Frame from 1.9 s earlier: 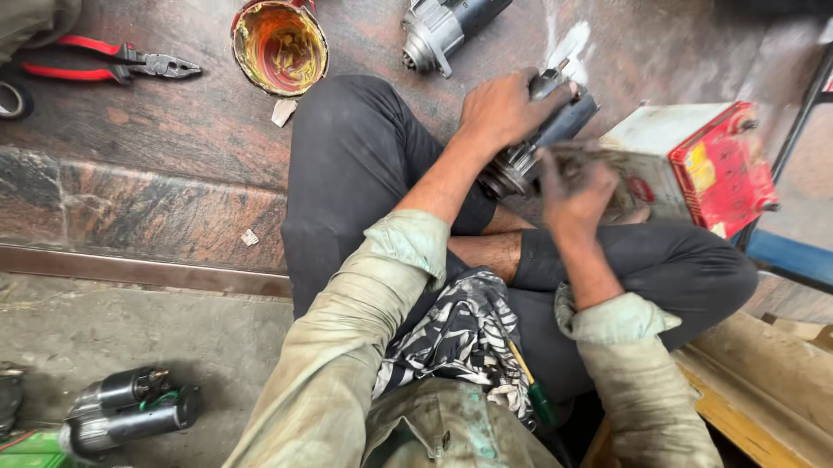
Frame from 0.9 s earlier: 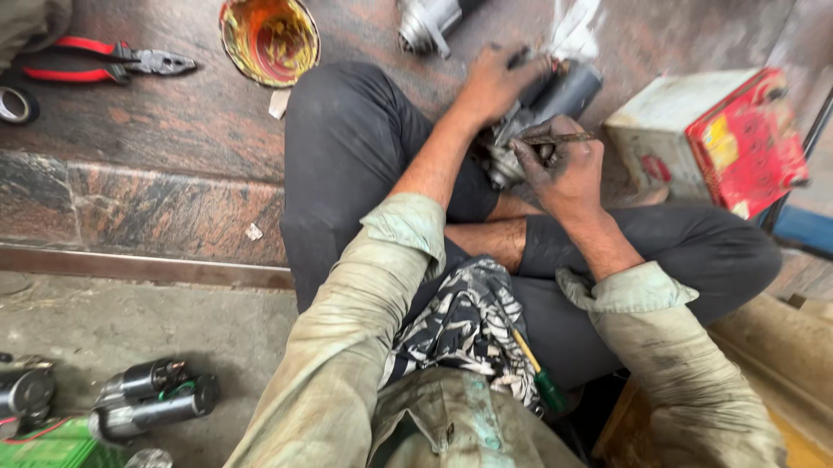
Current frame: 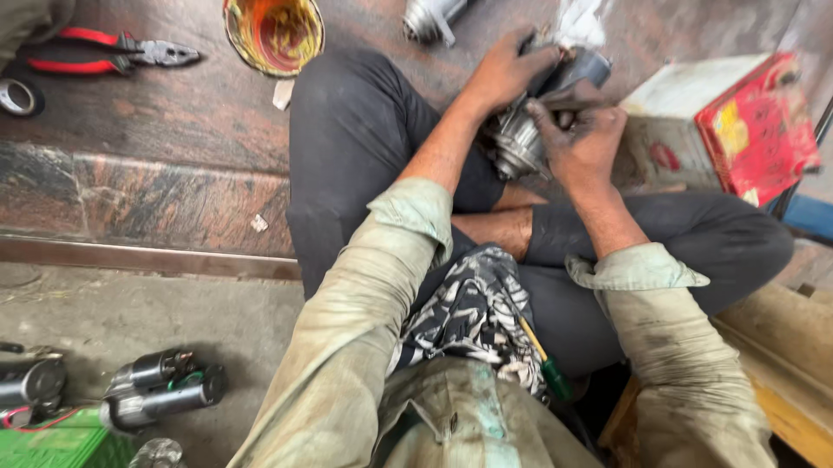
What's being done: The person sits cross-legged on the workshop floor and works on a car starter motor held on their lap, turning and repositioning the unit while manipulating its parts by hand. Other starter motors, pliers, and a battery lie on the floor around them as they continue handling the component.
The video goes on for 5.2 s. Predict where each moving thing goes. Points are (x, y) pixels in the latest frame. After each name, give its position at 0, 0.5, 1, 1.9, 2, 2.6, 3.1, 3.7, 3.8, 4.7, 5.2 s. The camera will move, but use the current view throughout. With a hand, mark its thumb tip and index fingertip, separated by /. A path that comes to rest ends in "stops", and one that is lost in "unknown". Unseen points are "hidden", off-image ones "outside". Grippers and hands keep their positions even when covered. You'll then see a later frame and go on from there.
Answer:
black and silver starter motor: (549, 104) (547, 106) (545, 106) (549, 106) (551, 106) (548, 107) (550, 107) (546, 99) (542, 98) (507, 84) (532, 94)
thin flat metal blade: (577, 104) (577, 96) (564, 106) hidden hidden (537, 122) (538, 123) (689, 117) (656, 128) (568, 86) (608, 89)
left hand: (564, 46)/(538, 20) (562, 45)/(535, 18) (557, 42)/(543, 30) (563, 50)/(539, 36) (561, 50)/(540, 41) (563, 53)/(542, 33) (564, 51)/(544, 30) (556, 36)/(540, 9) (552, 30)/(542, 12) (508, 31)/(476, 5) (545, 33)/outside
right hand: (524, 117)/(546, 116) (528, 114)/(558, 110) (517, 119)/(541, 116) (529, 150)/(544, 145) (524, 152)/(538, 148) (527, 126)/(544, 121) (525, 129)/(546, 123) (628, 118)/(640, 113) (612, 123)/(632, 119) (536, 114)/(548, 103) (556, 107)/(567, 89)

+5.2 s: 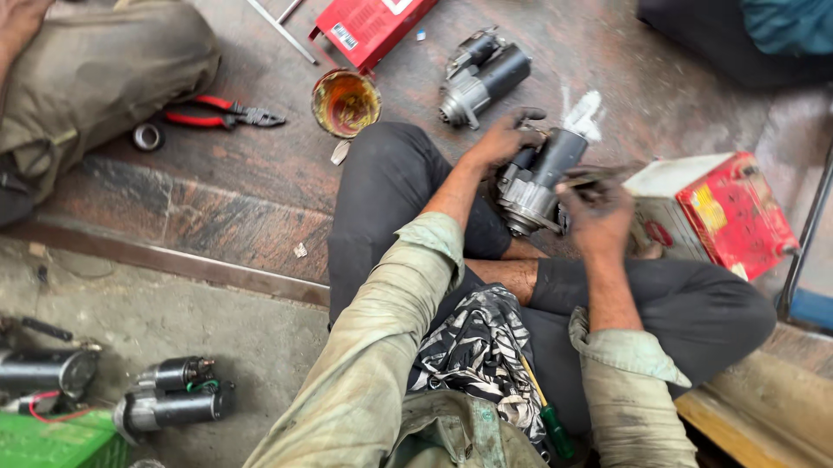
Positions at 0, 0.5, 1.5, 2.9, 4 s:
thin flat metal blade: (603, 175) (560, 163) (546, 155) (553, 162) (555, 164)
left hand: (552, 133)/(556, 107) (570, 138)/(555, 136) (567, 143)/(559, 135) (568, 146)/(555, 143) (571, 147)/(558, 143)
right hand: (559, 187)/(569, 173) (528, 176)/(538, 173) (517, 177)/(525, 170) (523, 178)/(533, 171) (524, 178)/(534, 169)

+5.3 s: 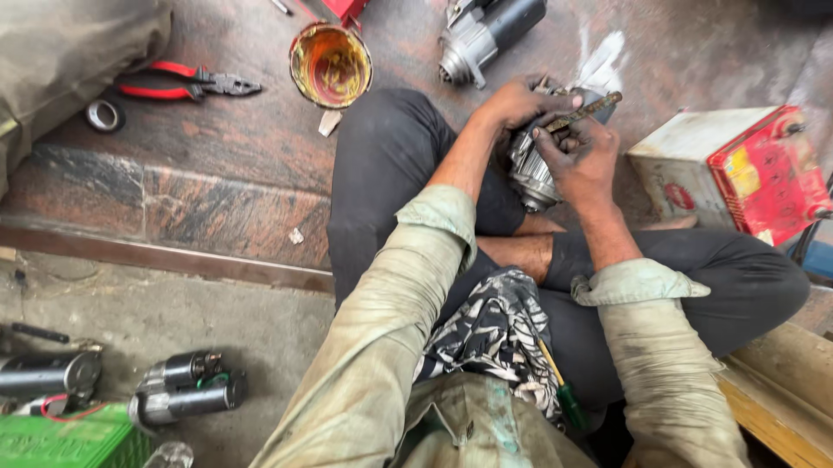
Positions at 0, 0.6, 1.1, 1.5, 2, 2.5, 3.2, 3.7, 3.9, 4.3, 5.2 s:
black and silver starter motor: (557, 143) (553, 142) (541, 132) (540, 138) (534, 137) (526, 143) (543, 151) stops
thin flat metal blade: (582, 112) (635, 139) (602, 147) hidden hidden hidden hidden hidden hidden hidden hidden
left hand: (589, 99)/(571, 89) (567, 93)/(544, 82) (536, 93)/(513, 71) (552, 92)/(526, 85) (538, 95)/(516, 89) (530, 100)/(494, 77) (553, 116)/(518, 109) (554, 116)/(517, 113) (554, 117)/(523, 113) (557, 116)/(528, 108) (561, 118)/(528, 103)
right hand: (538, 140)/(552, 130) (587, 147)/(580, 144) (569, 147)/(566, 138) (560, 156)/(563, 146) (504, 200)/(515, 182) (486, 212)/(500, 183) (491, 201)/(500, 176) (497, 197)/(506, 166) stops

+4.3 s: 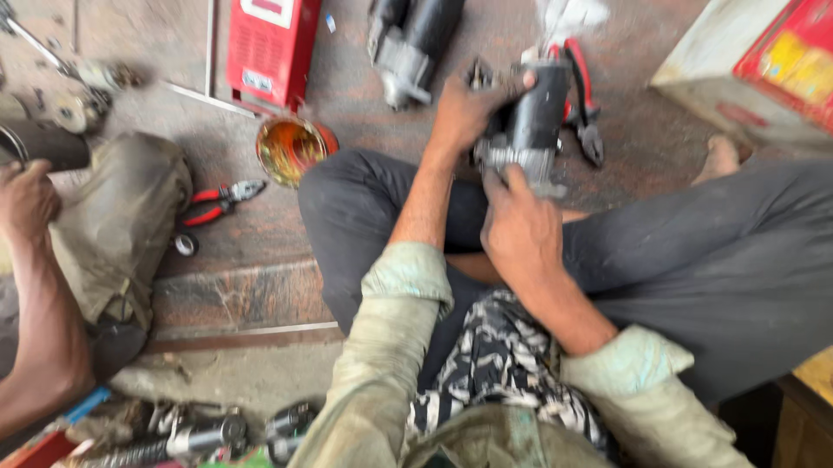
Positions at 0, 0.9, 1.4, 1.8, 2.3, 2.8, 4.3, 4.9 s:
black and silver starter motor: (530, 127) (536, 125) (534, 122) (533, 116) (532, 96) (536, 76) (521, 136) (521, 136)
thin flat metal blade: hidden hidden hidden hidden (571, 113) (588, 49) hidden hidden
left hand: (530, 80)/(504, 81) (538, 79)/(504, 74) (537, 76)/(505, 82) (534, 70)/(503, 79) (515, 56)/(480, 71) (522, 43)/(475, 38) (470, 193)/(449, 132) (465, 219)/(446, 166)
right hand: (498, 199)/(489, 164) (495, 198)/(490, 164) (496, 192)/(493, 159) (503, 186)/(497, 158) (558, 136)/(580, 118) (539, 122)/(578, 86) (598, 434)/(538, 407) outside

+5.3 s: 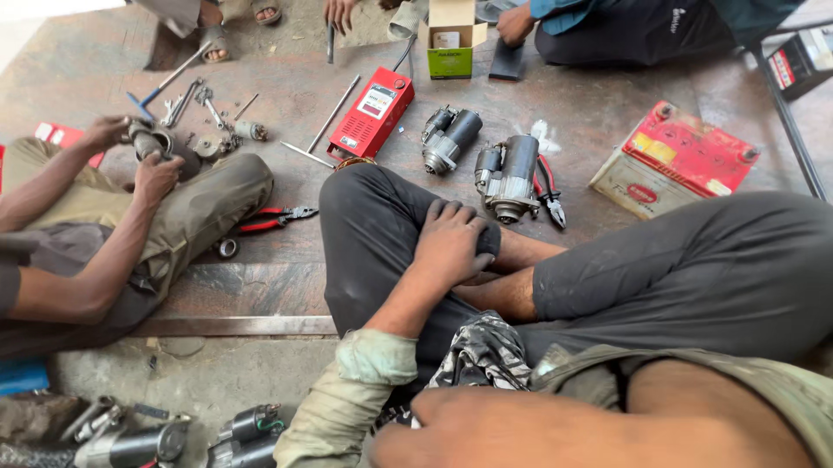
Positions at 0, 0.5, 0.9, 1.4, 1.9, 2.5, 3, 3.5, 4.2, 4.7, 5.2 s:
black and silver starter motor: (510, 177) (510, 177) (510, 177) (515, 188) (516, 191) (516, 191) (524, 199) (523, 198) stops
thin flat metal blade: hidden hidden (591, 196) (541, 246) (522, 233) (527, 246) (524, 248) (521, 251) (525, 223) (512, 209) (518, 222)
left hand: (483, 261)/(481, 225) (484, 240)/(469, 222) (499, 199)/(466, 188) (532, 186)/(517, 169) (528, 190)/(508, 177) (529, 180)/(506, 174) (541, 197)/(528, 189) (539, 198)/(522, 187) (540, 198)/(523, 187) (536, 188)/(516, 184) (539, 189)/(520, 190)
right hand: outside (417, 365)/(383, 322) (586, 177)/(586, 153) (540, 240)/(532, 227) (516, 228)/(518, 235) (513, 224)/(518, 237) (515, 227)/(523, 243) (514, 230)/(520, 247) (521, 221)/(524, 221) (517, 212)/(518, 201) (529, 218)/(520, 213)

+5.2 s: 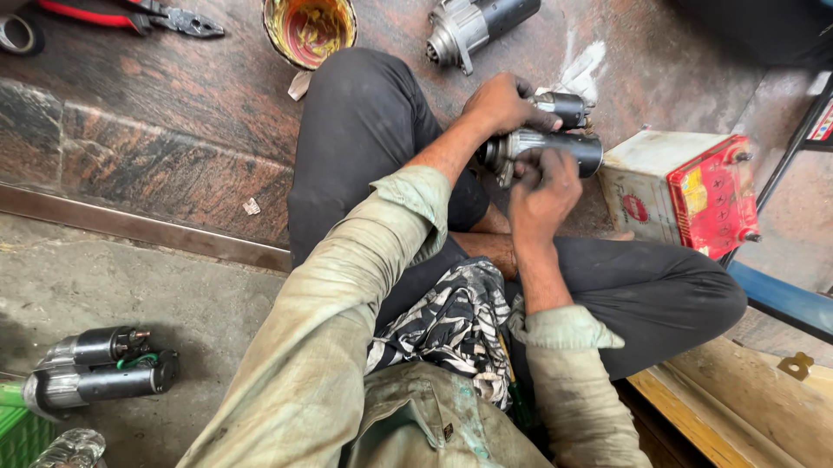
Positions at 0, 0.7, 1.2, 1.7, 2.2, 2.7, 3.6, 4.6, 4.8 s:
black and silver starter motor: (541, 142) (546, 145) (544, 147) (542, 147) (545, 149) (545, 148) (537, 147) (515, 162) (507, 159)
thin flat metal blade: (518, 175) hidden hidden (506, 211) (516, 216) (510, 217) (565, 181) hidden hidden
left hand: (554, 127)/(528, 106) (557, 131)/(532, 102) (554, 128)/(528, 97) (553, 130)/(525, 101) (554, 133)/(530, 100) (555, 132)/(529, 104) (545, 129)/(502, 104) (545, 97)/(498, 116) (530, 97)/(495, 117)
right hand: (532, 176)/(528, 168) (529, 176)/(531, 169) (519, 179)/(525, 179) (512, 181)/(523, 178) (520, 176)/(528, 170) (517, 177)/(526, 170) (599, 174)/(606, 174) (543, 175)/(538, 168) (544, 173)/(528, 167)

